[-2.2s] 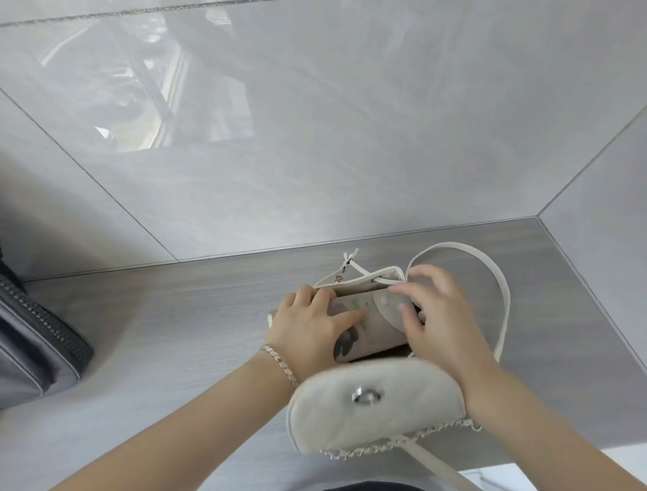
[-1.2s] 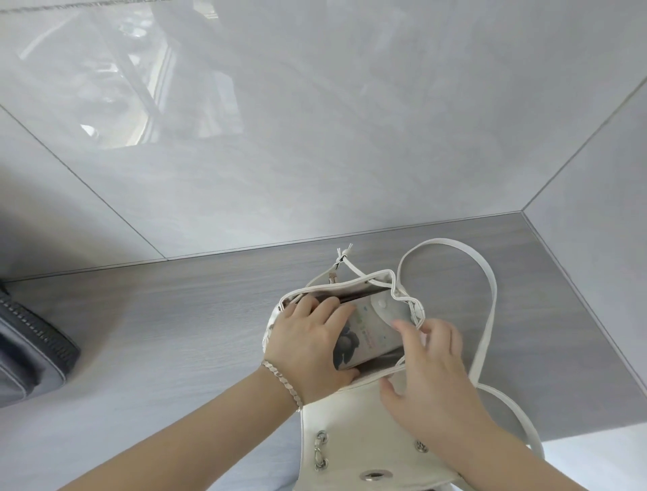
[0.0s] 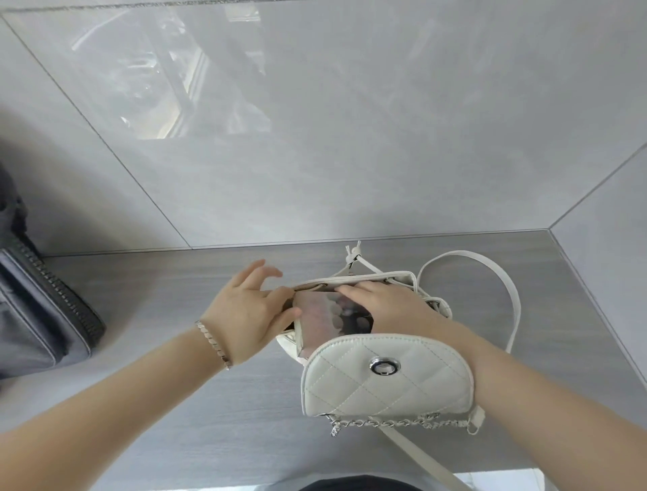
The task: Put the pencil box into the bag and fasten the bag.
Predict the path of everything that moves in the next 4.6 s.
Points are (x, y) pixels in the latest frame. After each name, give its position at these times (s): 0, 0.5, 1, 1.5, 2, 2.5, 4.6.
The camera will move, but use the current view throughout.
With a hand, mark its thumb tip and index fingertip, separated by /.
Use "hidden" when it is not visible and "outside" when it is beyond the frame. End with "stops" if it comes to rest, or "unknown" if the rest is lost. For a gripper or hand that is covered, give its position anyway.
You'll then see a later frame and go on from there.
printed pencil box: (359, 319) (356, 324) (356, 335) (353, 348) (356, 342) (354, 342) hidden
white quilted bag: (374, 349) (374, 359) (374, 370) (369, 382) (366, 378) (366, 375) (353, 313)
left hand: (299, 298)/(283, 297) (308, 353)/(304, 353) (309, 358)/(281, 367) (300, 301)/(291, 311) (297, 294)/(287, 313) (297, 293)/(288, 309) (330, 365)/(410, 339)
right hand: (349, 320)/(331, 283) (329, 357)/(325, 289) (336, 374)/(331, 305) (335, 420)/(332, 363) (380, 354)/(385, 329) (364, 325)/(370, 324) (353, 363)/(383, 380)

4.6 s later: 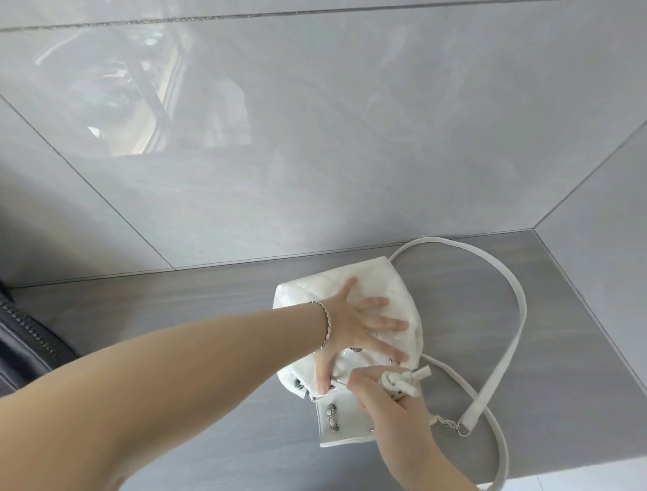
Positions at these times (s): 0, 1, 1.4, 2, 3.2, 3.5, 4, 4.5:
left hand: (328, 387)/(407, 354) (403, 375)/(388, 354) (405, 379)/(386, 368) (399, 375)/(383, 373) (345, 339)/(349, 347) (353, 346)/(349, 348) (336, 343)/(341, 348) (342, 330)/(340, 338)
right hand: (353, 395)/(386, 409) (360, 371)/(361, 338) (351, 379)/(355, 380) (362, 362)/(352, 367) (353, 430)/(362, 426) (341, 359)/(369, 367) (337, 346)/(343, 348) (350, 323)/(351, 317)

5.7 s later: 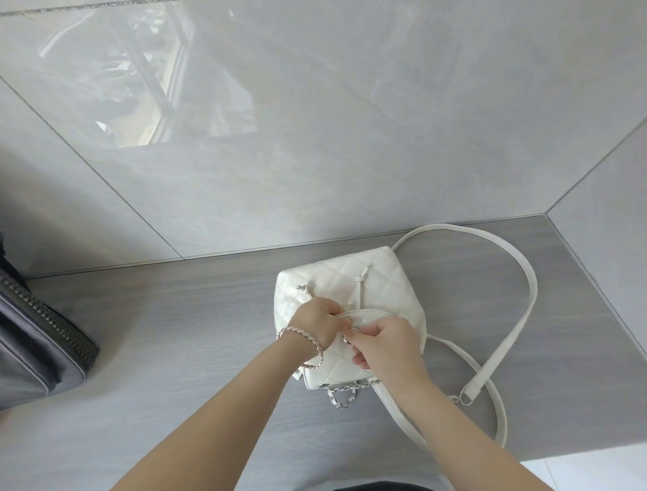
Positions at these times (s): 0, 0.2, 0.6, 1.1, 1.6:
white quilted bag: (350, 316) (351, 317) (354, 306) (376, 291) (448, 268)
left hand: (348, 318)/(347, 325) (349, 324)/(345, 324) (339, 281)/(330, 302) (336, 233)/(331, 258) (419, 213)/(420, 240)
right hand: (343, 329)/(351, 348) (358, 330)/(363, 334) (375, 383)/(427, 317) (367, 393)/(355, 387) (534, 343)/(511, 333)

